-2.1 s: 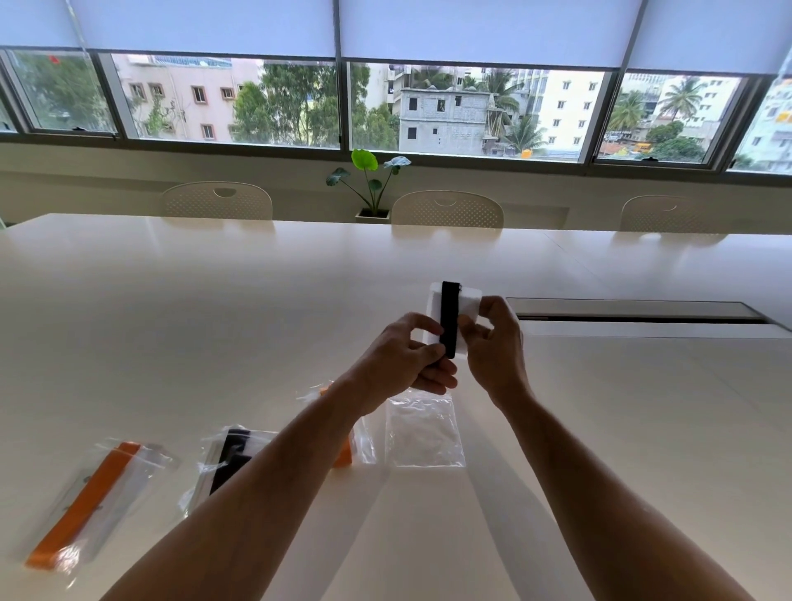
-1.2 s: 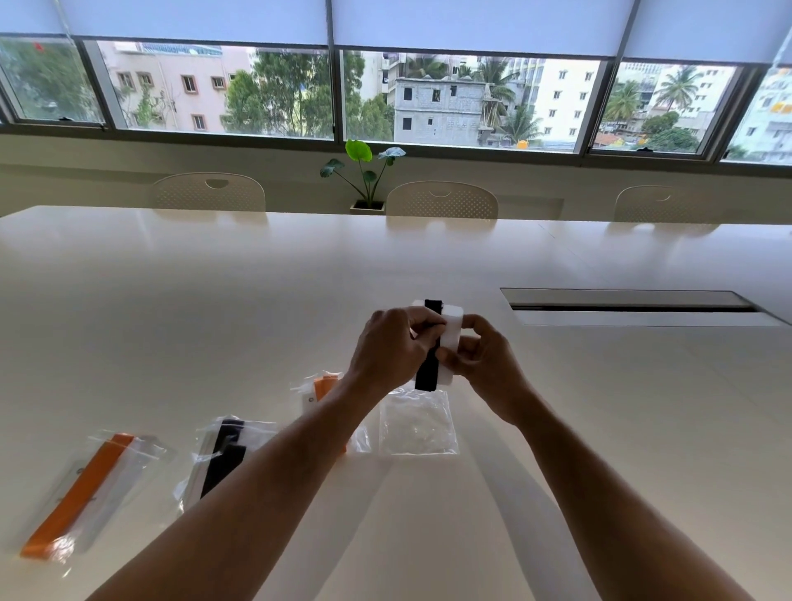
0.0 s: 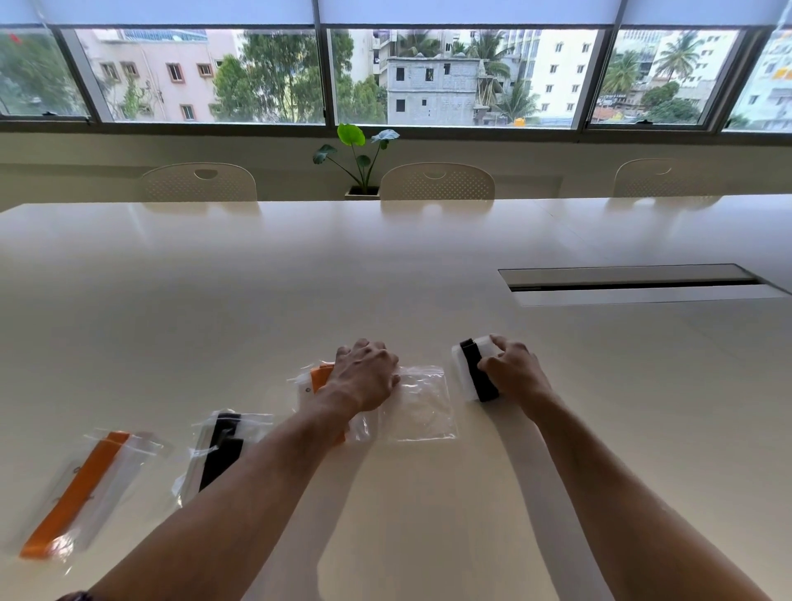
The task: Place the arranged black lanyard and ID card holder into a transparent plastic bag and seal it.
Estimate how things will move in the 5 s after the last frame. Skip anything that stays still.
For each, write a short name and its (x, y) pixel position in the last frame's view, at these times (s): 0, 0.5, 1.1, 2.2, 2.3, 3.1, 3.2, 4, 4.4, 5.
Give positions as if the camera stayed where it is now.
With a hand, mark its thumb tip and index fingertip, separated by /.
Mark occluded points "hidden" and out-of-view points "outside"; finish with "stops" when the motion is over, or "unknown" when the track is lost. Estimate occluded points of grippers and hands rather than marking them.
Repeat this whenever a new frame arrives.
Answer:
clear plastic zip bag: (417, 404) (420, 398) (398, 323) (402, 312) (401, 311) (398, 308) (397, 308) (390, 319) stops
left hand: (399, 368)/(395, 359) (397, 358)/(395, 358) (386, 317)/(376, 317) (394, 321)/(389, 324) (393, 317)/(390, 323) (382, 319)/(375, 332) (384, 319)/(377, 333) (381, 316)/(377, 325) (385, 318)/(381, 327) (392, 344)/(391, 305)
right hand: (486, 365)/(487, 336) (486, 357)/(487, 347) (409, 310)/(411, 317) (400, 320)/(395, 329) (401, 319)/(396, 330) (404, 326)/(396, 342) (404, 324)/(398, 342) (408, 325)/(399, 315) (391, 334)/(401, 303) (390, 340)/(410, 297)

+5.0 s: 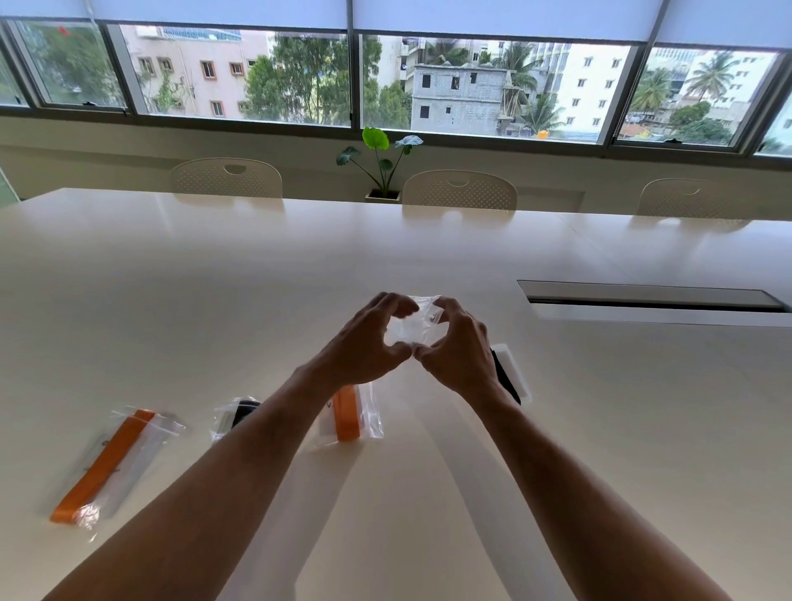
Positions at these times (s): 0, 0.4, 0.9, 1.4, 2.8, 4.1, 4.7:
ID card holder with black lanyard: (505, 375) (505, 375) (502, 376) (499, 376) (481, 294) (424, 324) (420, 364)
clear plastic zip bag: (415, 323) (412, 331) (412, 324) (421, 326) (423, 335) (421, 330) (419, 359)
left hand: (412, 346)/(414, 308) (420, 373)/(419, 293) (423, 353)/(418, 293) (439, 355)/(426, 294) (447, 363)/(417, 303) (447, 344)/(409, 302) (448, 330)/(433, 312)
right hand: (410, 341)/(432, 300) (401, 355)/(417, 304) (467, 321)/(461, 308) (487, 356)/(516, 375) (472, 292)/(499, 268) (417, 322)/(423, 327) (435, 327)/(436, 333)

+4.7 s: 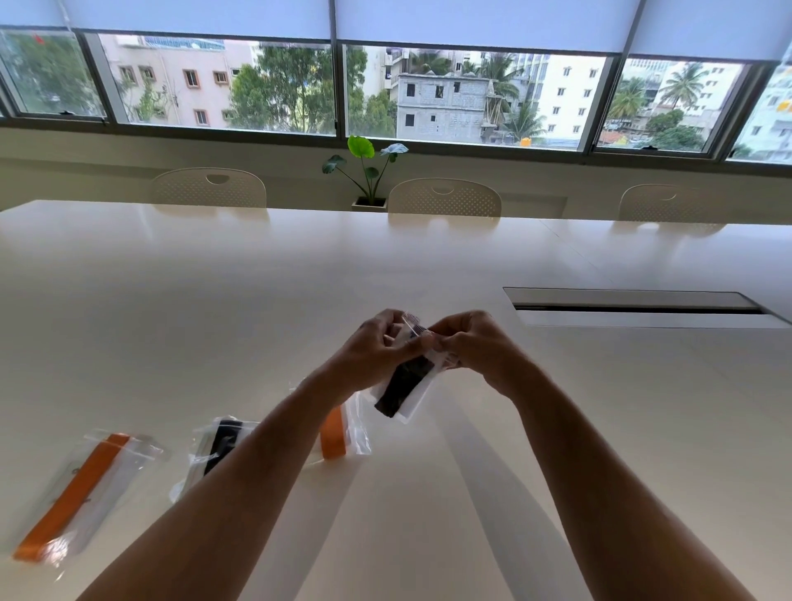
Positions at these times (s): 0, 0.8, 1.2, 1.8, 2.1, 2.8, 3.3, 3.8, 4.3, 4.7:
ID card holder with black lanyard: (405, 378) (428, 371) (429, 369) (434, 362) (430, 356) (438, 357) (432, 360) (425, 358) stops
clear plastic zip bag: (405, 372) (425, 371) (426, 369) (430, 362) (427, 356) (435, 357) (430, 360) (424, 358) stops
left hand: (433, 342)/(418, 324) (404, 326)/(397, 334) (399, 327)/(401, 334) (399, 323)/(399, 333) (396, 316)/(397, 329) (401, 322)/(401, 327) (392, 324)/(398, 325) (386, 321)/(392, 324) (399, 348)/(398, 356) (395, 338)/(393, 346)
right hand: (421, 338)/(421, 345) (446, 330)/(450, 330) (455, 328)/(455, 335) (465, 327)/(456, 327) (456, 317)/(452, 319) (467, 327)/(460, 325) (468, 338)/(455, 326) (451, 331)/(441, 340) (461, 340)/(457, 344) (459, 345)/(454, 342)

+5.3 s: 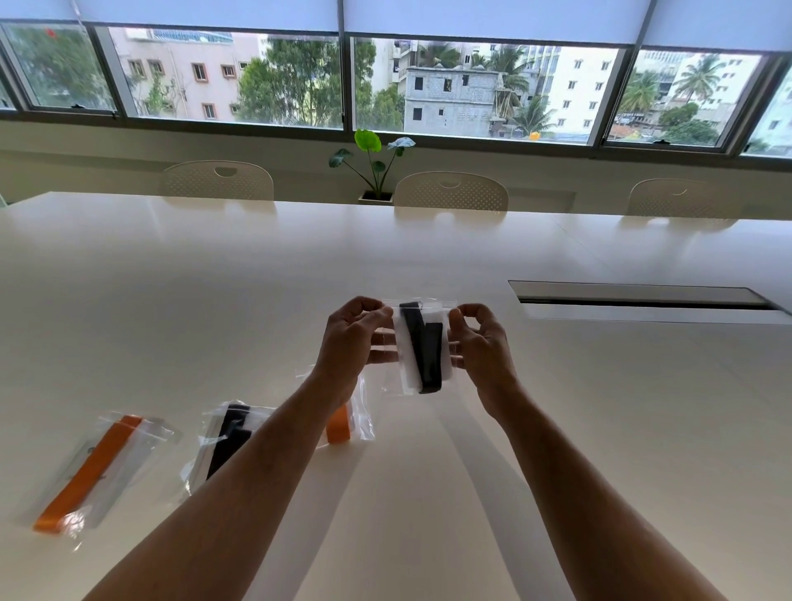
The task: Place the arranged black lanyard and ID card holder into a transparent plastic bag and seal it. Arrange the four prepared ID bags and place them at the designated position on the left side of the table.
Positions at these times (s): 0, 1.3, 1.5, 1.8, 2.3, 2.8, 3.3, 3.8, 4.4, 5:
ID card holder with black lanyard: (423, 348) (406, 370) (412, 371) (421, 379) (402, 386) (381, 377) hidden hidden hidden hidden
clear plastic zip bag: (421, 347) (402, 371) (409, 372) (415, 378) (404, 383) (383, 374) hidden hidden hidden hidden
bagged ID with black lanyard: (226, 445) (226, 445) (226, 445) (226, 445) (226, 445) (226, 445) (221, 462) (222, 452) (269, 387) (298, 379)
bagged ID with orange lanyard: (342, 413) (335, 404) (337, 405) (340, 398) (372, 372) (350, 384) (314, 395) (317, 393) (321, 387) hidden
left hand: (387, 311)/(391, 316) (348, 368)/(316, 364) (354, 383)/(312, 363) (358, 381)/(320, 342) (388, 351)/(353, 317) (331, 336)/(316, 322) (254, 425)/(201, 408) (257, 426)/(213, 403) (299, 365)/(260, 343) (299, 351)/(288, 341)
right hand: (454, 310)/(449, 318) (395, 358)/(396, 351) (401, 359)/(404, 354) (410, 362)/(409, 361) (415, 333)/(378, 353) (349, 386)/(349, 366) (314, 394)/(319, 375) (316, 392)/(324, 372) (316, 383)/(313, 364) (301, 365)/(300, 355)

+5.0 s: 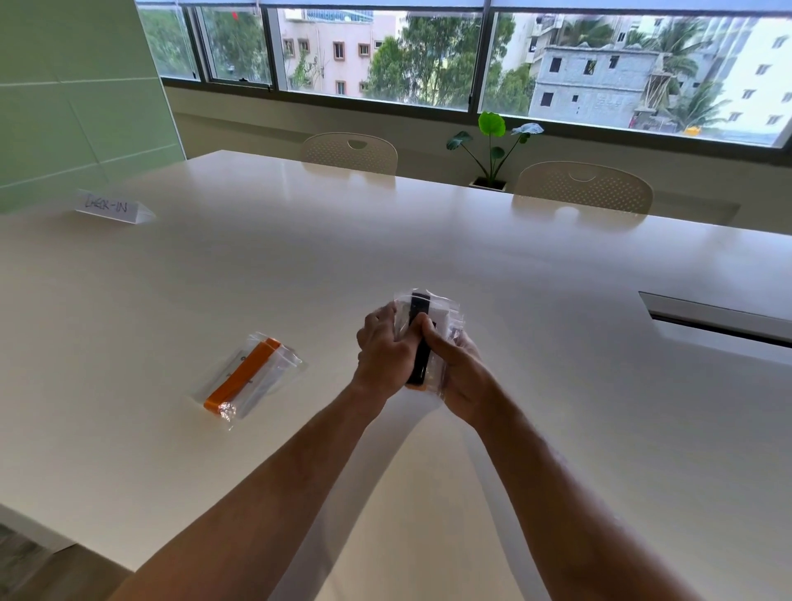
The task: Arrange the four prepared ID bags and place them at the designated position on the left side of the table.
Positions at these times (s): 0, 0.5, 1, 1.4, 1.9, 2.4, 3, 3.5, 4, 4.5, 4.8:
bagged ID with orange lanyard: (247, 377) (247, 377) (252, 372) (250, 371) (223, 358) (170, 346) (38, 297) (6, 272) (1, 227) outside outside
bagged ID with black lanyard: (422, 340) (405, 341) (382, 341) (371, 342) (318, 340) (254, 334) (113, 297) (60, 272) (39, 221) (27, 214) (7, 214)
left hand: (420, 316)/(408, 305) (380, 308)/(368, 293) (282, 375)/(245, 348) (283, 371)/(244, 344) (238, 337)/(223, 335) (173, 324)/(163, 321) (52, 277)/(54, 274) (15, 252)/(19, 249) (13, 213)/(17, 211) (16, 214)/(19, 212) (4, 210)/(15, 213)
right hand: (421, 329)/(416, 321) (399, 333)/(400, 319) (378, 332)/(380, 323) (366, 334)/(371, 324) (313, 333)/(313, 323) (251, 328)/(257, 320) (116, 288)/(153, 288) (65, 265)/(97, 267) (52, 218)/(73, 221) (41, 213)/(67, 216) (30, 213)/(49, 213)

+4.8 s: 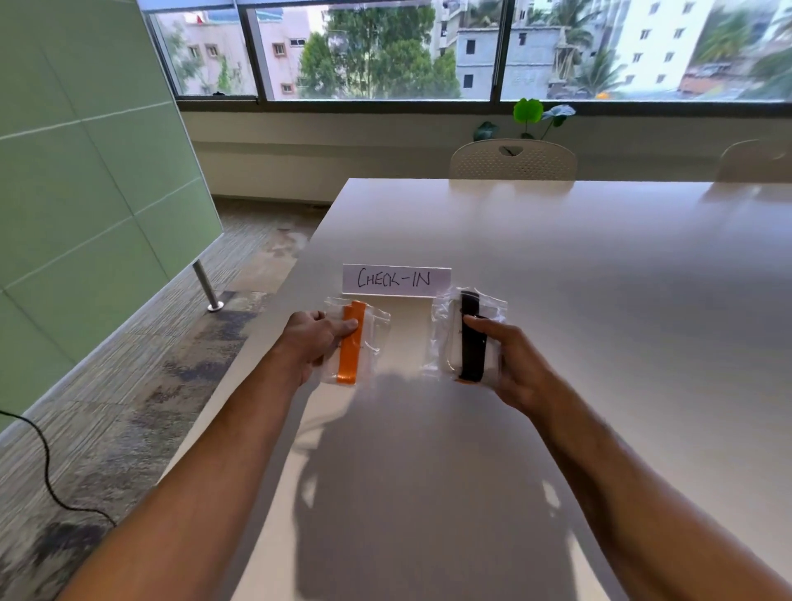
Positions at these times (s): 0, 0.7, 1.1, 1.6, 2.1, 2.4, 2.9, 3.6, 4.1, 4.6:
bagged ID with orange lanyard: (353, 342) (331, 347) (326, 345) stops
bagged ID with black lanyard: (470, 337) (451, 342) (452, 340) (466, 336) (465, 333) (451, 321) (400, 324) (401, 345) (397, 335) (397, 335)
bagged ID with orange lanyard: hidden hidden hidden hidden (479, 380) (486, 342) (494, 344) (493, 348) (492, 348) (478, 337)
left hand: (357, 324)/(344, 322) (338, 326)/(307, 316) (335, 321)/(295, 308) (451, 324)/(437, 324) (458, 325)/(444, 327) (440, 317)/(432, 322) (393, 313)/(382, 313) (400, 330)/(371, 314) (487, 336)/(463, 329) (469, 330)/(457, 319)
right hand: (465, 325)/(453, 317) (444, 332)/(435, 327) (444, 331)/(437, 328) (456, 325)/(451, 320) (480, 308)/(462, 312) (484, 312)/(469, 311) (492, 324)/(491, 319) (492, 327)/(491, 322) (490, 328)/(499, 321) (538, 324)/(530, 319)

